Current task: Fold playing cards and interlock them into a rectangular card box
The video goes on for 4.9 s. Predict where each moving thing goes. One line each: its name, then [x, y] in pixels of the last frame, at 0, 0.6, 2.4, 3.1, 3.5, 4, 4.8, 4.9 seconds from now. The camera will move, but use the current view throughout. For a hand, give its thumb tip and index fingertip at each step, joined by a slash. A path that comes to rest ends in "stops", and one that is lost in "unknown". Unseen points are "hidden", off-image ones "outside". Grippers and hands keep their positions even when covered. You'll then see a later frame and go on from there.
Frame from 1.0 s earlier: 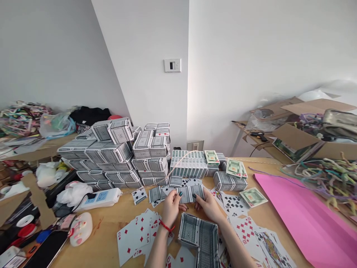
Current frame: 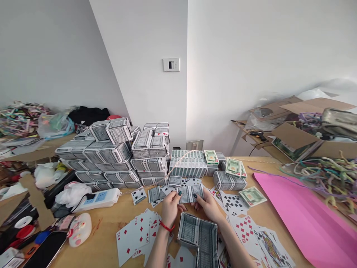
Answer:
interlocked playing card assembly: [187, 194] [181, 188] [175, 198] [177, 197] stops
red-suit playing card with grey back: hidden [197, 184] [199, 185] [193, 191] stops
left hand: [183, 193]/[178, 201] [178, 193]/[177, 188] [173, 190]/[173, 186] stops
right hand: [196, 194]/[195, 194] [200, 192]/[201, 186] [205, 190]/[205, 186] [201, 194]/[199, 196] [201, 194]/[199, 197] [204, 194]/[200, 196] stops

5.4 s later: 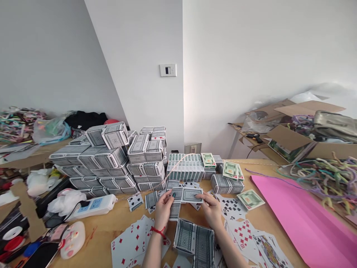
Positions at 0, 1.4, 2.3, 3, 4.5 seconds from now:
red-suit playing card with grey back: [192, 195] [187, 198] [187, 200] stops
right hand: [202, 202]/[196, 198] [194, 197]/[195, 204] [193, 200]/[196, 210] [193, 203]/[200, 211] [190, 200]/[197, 209]

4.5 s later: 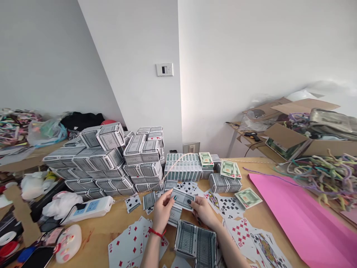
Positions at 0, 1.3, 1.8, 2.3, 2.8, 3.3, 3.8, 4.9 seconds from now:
interlocked playing card assembly: [176, 210] [176, 208] [177, 208] [165, 197] [168, 200] [167, 198] [170, 199] [175, 202]
red-suit playing card with grey back: [185, 201] [185, 202] [185, 202] [169, 188] [173, 192] [171, 190] [174, 192] hidden
folded grey playing card: [170, 185] [170, 185] [170, 185] [174, 187] [178, 189] [182, 192] [191, 196] [189, 199]
left hand: [173, 199]/[173, 191] [173, 201]/[173, 203] [173, 200]/[175, 195] [158, 194]/[158, 188] [163, 194]/[165, 195] [161, 193]/[164, 195] [164, 194]/[165, 195] [170, 196]/[171, 199]
right hand: [188, 200]/[195, 209] [187, 201]/[192, 211] [187, 201]/[192, 211] [190, 194]/[188, 202] [176, 194]/[171, 190] [182, 200]/[180, 187] [190, 205]/[191, 188] [191, 207]/[189, 191]

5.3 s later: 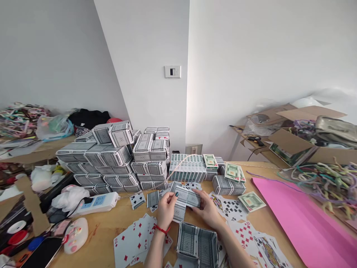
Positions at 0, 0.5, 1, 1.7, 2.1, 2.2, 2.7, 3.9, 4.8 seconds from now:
interlocked playing card assembly: [180, 202] [184, 203] [184, 204] [185, 204] [185, 202] [183, 199] [180, 192] [184, 197] [186, 205]
folded grey playing card: [194, 199] [196, 200] [194, 203] [194, 202] [195, 198] [194, 196] [187, 183] hidden hidden
grey-backed playing card: hidden hidden hidden hidden hidden hidden [194, 193] [208, 187] [198, 191]
left hand: [177, 196]/[177, 200] [178, 196]/[177, 187] [180, 197]/[178, 189] [181, 197]/[179, 189] [179, 196]/[176, 186] [176, 195]/[173, 185] [174, 195]/[170, 185] [174, 195]/[174, 193] [177, 196]/[176, 195]
right hand: [194, 208]/[193, 191] [195, 201]/[194, 188] [194, 199]/[190, 194] [195, 197]/[191, 193] [201, 194]/[196, 185] [204, 192]/[199, 184] [193, 204]/[193, 190] [216, 189]/[216, 187] [207, 192]/[203, 188]

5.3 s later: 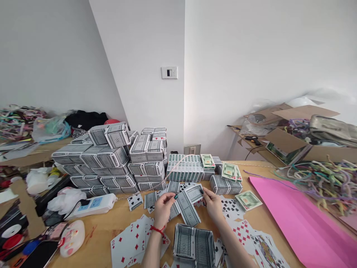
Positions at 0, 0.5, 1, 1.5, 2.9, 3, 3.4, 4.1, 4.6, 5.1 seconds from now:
interlocked playing card assembly: [184, 207] [185, 209] [185, 209] [186, 207] [184, 204] [184, 203] [184, 201] [185, 205] [185, 204] [177, 201]
left hand: [175, 197]/[175, 196] [176, 199]/[176, 197] [175, 199]/[176, 197] [174, 196]/[172, 190] [177, 199]/[172, 192] [177, 198]/[172, 190] [178, 199]/[176, 194] [180, 200]/[179, 195] [178, 198]/[176, 194] [169, 195]/[168, 194]
right hand: [203, 192]/[199, 189] [198, 194]/[194, 194] [195, 197]/[192, 203] [197, 195]/[194, 195] [194, 196]/[195, 202] [195, 195]/[195, 200] [198, 193]/[197, 190] [189, 197]/[185, 193] [191, 195]/[186, 196] [191, 202]/[192, 185]

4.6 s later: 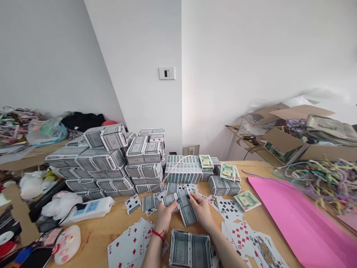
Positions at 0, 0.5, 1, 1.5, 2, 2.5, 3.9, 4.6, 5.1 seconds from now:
interlocked playing card assembly: [184, 206] [176, 203] [175, 202] [177, 202] [174, 192] [170, 190] [177, 192] [181, 194] [182, 193]
grey-backed playing card: hidden [188, 191] [188, 191] [189, 191] [191, 193] [195, 196] [195, 201] [194, 201] hidden
left hand: [177, 200]/[175, 196] [168, 198]/[166, 196] [166, 197]/[166, 196] [167, 197]/[167, 196] [165, 197]/[162, 195] [163, 197]/[161, 193] [171, 199]/[168, 196] [175, 201]/[171, 192] [171, 198]/[172, 189]
right hand: [190, 197]/[185, 198] [190, 204]/[191, 186] [186, 201]/[183, 198] [186, 202]/[182, 195] [199, 192]/[196, 196] [203, 197]/[202, 202] [203, 198]/[198, 195] [200, 197]/[195, 197] [205, 196]/[198, 197]

